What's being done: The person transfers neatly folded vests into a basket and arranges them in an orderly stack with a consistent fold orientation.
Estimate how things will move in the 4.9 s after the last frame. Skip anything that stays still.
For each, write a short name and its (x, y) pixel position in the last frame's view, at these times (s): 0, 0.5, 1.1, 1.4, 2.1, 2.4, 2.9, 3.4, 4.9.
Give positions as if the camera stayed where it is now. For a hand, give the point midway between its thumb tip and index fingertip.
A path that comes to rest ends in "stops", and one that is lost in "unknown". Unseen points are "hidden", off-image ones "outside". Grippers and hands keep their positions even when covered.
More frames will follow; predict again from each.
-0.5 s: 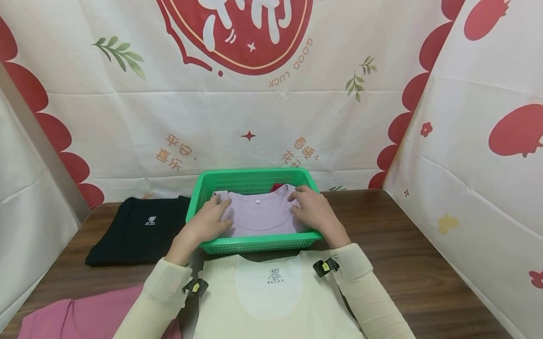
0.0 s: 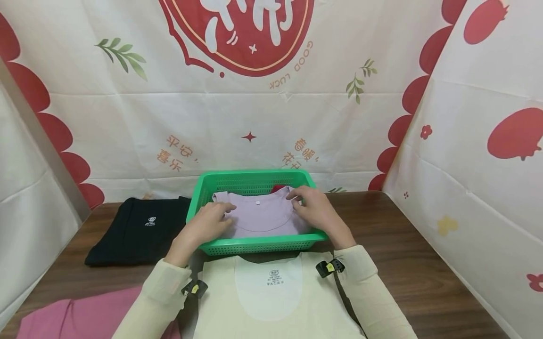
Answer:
left hand: (243, 212) (249, 213) (251, 242) (238, 259) (217, 271) (221, 278) (227, 299) (229, 294) (239, 293)
right hand: (298, 201) (300, 203) (312, 245) (321, 264) (329, 271) (327, 281) (329, 285) (328, 286) (313, 287)

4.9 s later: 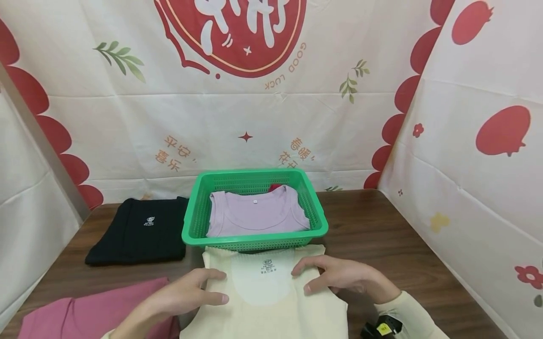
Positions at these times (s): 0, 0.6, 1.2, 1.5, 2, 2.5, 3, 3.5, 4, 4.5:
folded cream vest: (265, 307) (265, 307) (270, 306) (273, 303) (273, 295) (268, 279) (264, 260) (258, 238) (260, 217) (260, 214)
left hand: (235, 288) (235, 291) (238, 290) (239, 286) (233, 278) (224, 259) (221, 239) (214, 218) (220, 200) (222, 196)
right hand: (307, 282) (303, 282) (313, 278) (320, 274) (330, 268) (325, 252) (319, 230) (315, 208) (320, 188) (318, 184)

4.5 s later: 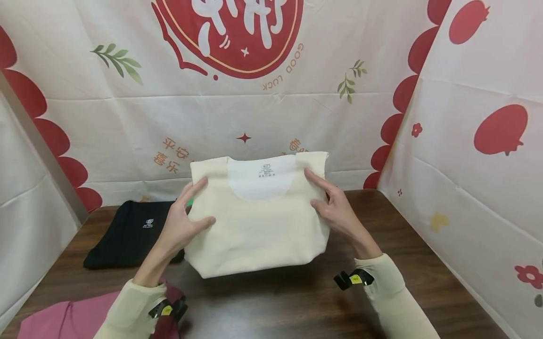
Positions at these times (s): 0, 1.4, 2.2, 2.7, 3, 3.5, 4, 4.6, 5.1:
folded cream vest: (258, 215) (257, 205) stops
right hand: (316, 184) (306, 179) (303, 184) (303, 184) (301, 184) (300, 185) (296, 189) (299, 189) (301, 190)

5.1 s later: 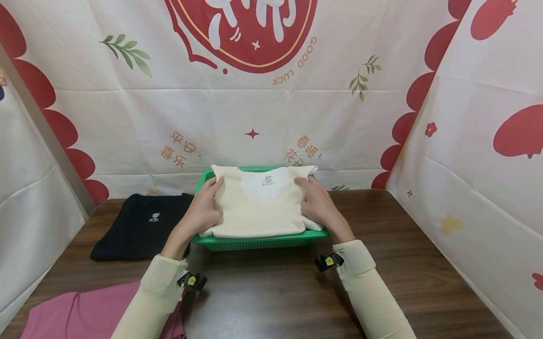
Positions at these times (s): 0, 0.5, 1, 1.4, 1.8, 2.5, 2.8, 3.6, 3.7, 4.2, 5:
left hand: (228, 192) (228, 193) (234, 194) (235, 195) (235, 195) (233, 198) (230, 199) (241, 201) stops
right hand: (309, 189) (308, 192) (301, 195) (301, 195) (301, 194) (300, 196) (300, 197) (300, 200) (299, 200) (299, 203) (292, 202)

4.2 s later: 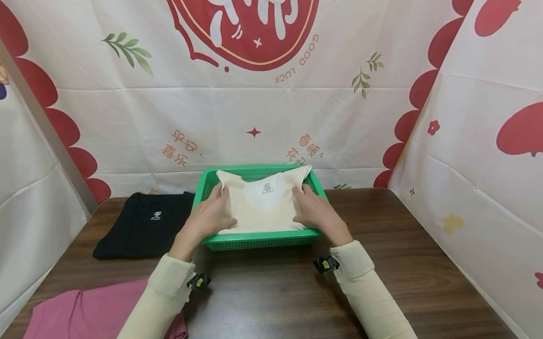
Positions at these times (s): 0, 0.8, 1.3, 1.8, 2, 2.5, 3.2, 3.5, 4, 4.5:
left hand: (241, 202) (243, 200) (249, 207) (249, 211) (249, 211) (247, 214) (252, 212) (257, 211) (242, 218) (195, 231)
right hand: (301, 202) (294, 201) (288, 204) (291, 212) (292, 212) (302, 226) (296, 221) (288, 204) (263, 214) (226, 264)

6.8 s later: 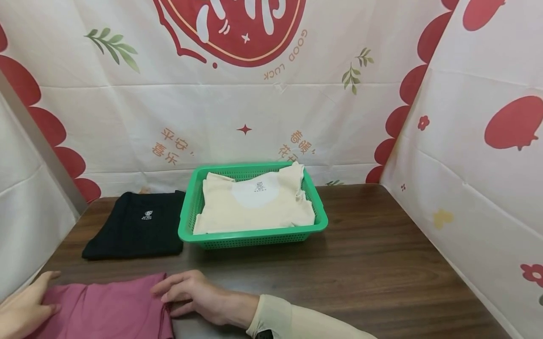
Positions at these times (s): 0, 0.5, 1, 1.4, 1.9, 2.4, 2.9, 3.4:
folded dark pink vest: (106, 315) (108, 311) (114, 308) (113, 311) (115, 298) (121, 279) (154, 251) (200, 221)
right hand: (165, 296) (170, 300) (175, 289) (162, 311) (170, 294) (178, 268) (212, 232) (257, 206)

